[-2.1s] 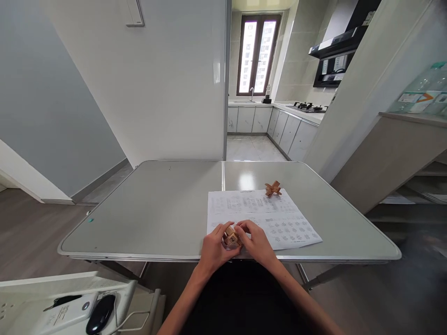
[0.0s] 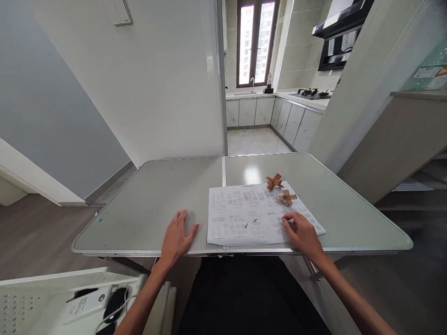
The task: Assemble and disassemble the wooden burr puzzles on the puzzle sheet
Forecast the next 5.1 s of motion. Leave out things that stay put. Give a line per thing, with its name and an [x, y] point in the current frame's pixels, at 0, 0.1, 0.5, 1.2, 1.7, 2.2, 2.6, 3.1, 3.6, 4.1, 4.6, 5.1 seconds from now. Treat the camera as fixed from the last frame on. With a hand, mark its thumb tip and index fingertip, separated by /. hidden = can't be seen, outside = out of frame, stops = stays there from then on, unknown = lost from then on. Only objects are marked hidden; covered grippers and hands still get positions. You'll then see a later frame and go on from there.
flat wooden piece with oval slot: [275, 182] [275, 182] [275, 182] [275, 182] [275, 182] [275, 182] [275, 182] [275, 182] [275, 182] [275, 182] [270, 181] [246, 193]
left hand: [197, 225]/[188, 212] [196, 224]/[188, 212] [194, 223]/[188, 212] [191, 223]/[187, 212] stops
right hand: [285, 219]/[284, 220] [284, 220]/[283, 221] [284, 219]/[287, 223] [284, 220]/[295, 231] [285, 220]/[297, 230] [286, 220]/[298, 231] [286, 220]/[298, 230] [284, 220]/[297, 230] [281, 219]/[293, 229] [280, 192]/[282, 193] [273, 179]/[275, 181] [253, 191]/[252, 194]

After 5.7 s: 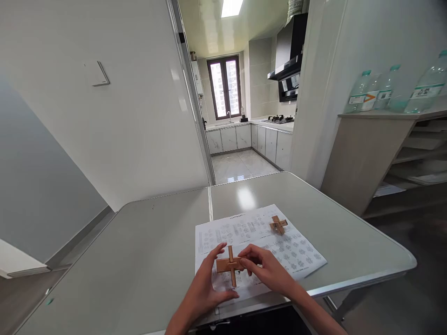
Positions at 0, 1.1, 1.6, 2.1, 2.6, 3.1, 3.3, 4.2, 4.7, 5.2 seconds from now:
flat wooden piece with oval slot: [232, 265] [234, 275] [234, 275] [235, 275] [235, 274] [234, 271] [234, 268] [230, 260] [232, 264] [234, 269]
left hand: [235, 296]/[224, 245] [242, 300]/[233, 252] [240, 298]/[234, 253] [246, 301]/[235, 254] [246, 301]/[235, 254] [245, 296]/[233, 253] [239, 281]/[234, 255] [222, 261]/[223, 245] [235, 274]/[228, 248] [243, 295]/[230, 251]
right hand: [240, 259]/[240, 262] [242, 267]/[240, 269] [243, 267]/[240, 269] [244, 267]/[241, 269] [245, 267]/[241, 270] [245, 269]/[241, 266] [245, 273]/[241, 264] [236, 278]/[238, 277] [232, 276]/[231, 277] [237, 272]/[237, 277]

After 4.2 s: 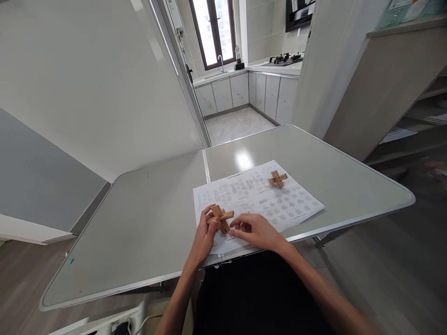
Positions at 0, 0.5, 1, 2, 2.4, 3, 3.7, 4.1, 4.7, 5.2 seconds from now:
flat wooden piece with oval slot: [223, 218] [224, 221] [227, 224] [224, 222] [227, 222] [220, 228] [221, 223] [222, 218] stops
flat wooden piece with small notch: hidden hidden hidden hidden hidden hidden [205, 224] [197, 219] [185, 200] [187, 201]
left hand: [213, 219]/[215, 205] [228, 229]/[220, 207] [236, 244]/[222, 210] [234, 243]/[220, 209] [234, 243]/[222, 209] [229, 237]/[219, 209] [215, 228]/[208, 210] [206, 222]/[192, 203] [195, 205]/[180, 189] [197, 204]/[185, 190]
right hand: [229, 232]/[231, 230] [225, 231]/[225, 231] [230, 227]/[230, 230] [230, 221]/[228, 223] [233, 223]/[232, 228] [232, 227]/[225, 226] [232, 224]/[228, 228] stops

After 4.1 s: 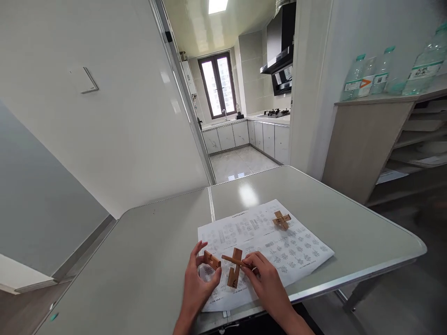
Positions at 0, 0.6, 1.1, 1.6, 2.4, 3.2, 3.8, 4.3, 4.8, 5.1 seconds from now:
flat wooden piece with oval slot: [233, 261] [234, 261] [233, 261] [235, 260] [236, 257] [244, 247] [239, 251] [211, 249] [200, 246] [199, 245]
flat wooden piece with small notch: [212, 261] [198, 239] [200, 240] stops
flat wooden piece with C-shaped notch: [235, 269] [234, 269] [235, 270] [235, 269] [240, 277] [237, 274] [230, 253] [208, 245] [196, 244] [191, 246]
left hand: [217, 266]/[203, 242] [205, 244]/[192, 226] [207, 244]/[196, 227] [241, 273]/[230, 241] [243, 273]/[225, 248] [238, 273]/[222, 251] [237, 258]/[238, 261] [212, 249]/[213, 252] [197, 244]/[200, 247] [194, 245]/[197, 248]
right hand: [244, 264]/[243, 269] [243, 264]/[243, 271] [243, 264]/[243, 270] [245, 265]/[243, 269] [248, 261]/[249, 267] [252, 255]/[252, 261] [247, 260]/[246, 265] stops

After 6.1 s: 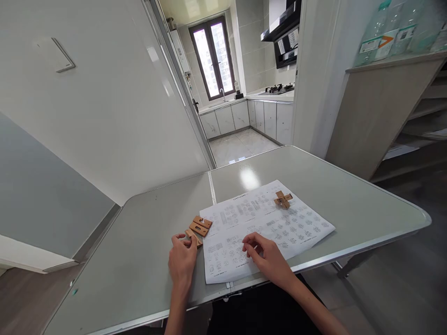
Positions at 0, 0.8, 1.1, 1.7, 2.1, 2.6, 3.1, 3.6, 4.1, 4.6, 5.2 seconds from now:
left hand: [193, 235]/[185, 236] [198, 252]/[194, 263] [199, 251]/[195, 262] [200, 251]/[196, 263] [200, 251]/[196, 262] [200, 249]/[196, 259] [200, 247]/[196, 258] [200, 247]/[196, 258] [201, 247]/[197, 258] [200, 246]/[196, 257] [201, 243]/[196, 255]

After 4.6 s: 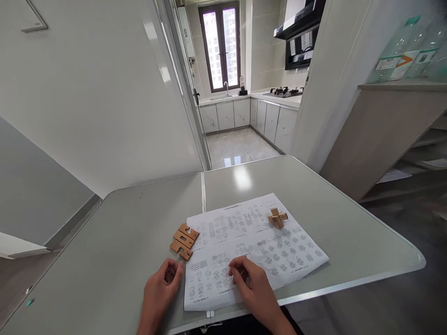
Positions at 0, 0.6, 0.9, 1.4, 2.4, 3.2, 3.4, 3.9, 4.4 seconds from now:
light wooden six-piece burr puzzle: [277, 219] [277, 219] [277, 219] [275, 218] [226, 226] [228, 224] [228, 225] [225, 224] [224, 225]
left hand: [183, 265]/[177, 277] [184, 262]/[177, 273] [184, 262]/[177, 274] [184, 262]/[177, 275] [230, 234]/[227, 216] [232, 232]/[224, 216] [231, 234]/[221, 215] [231, 233]/[220, 212] [228, 230]/[220, 213]
right hand: [232, 269]/[229, 273] [232, 267]/[228, 272] [231, 265]/[228, 272] [272, 224]/[270, 217] [231, 215]/[232, 224] [230, 218]/[229, 221] [233, 212]/[231, 218] [229, 218]/[230, 225] [229, 220]/[228, 218]

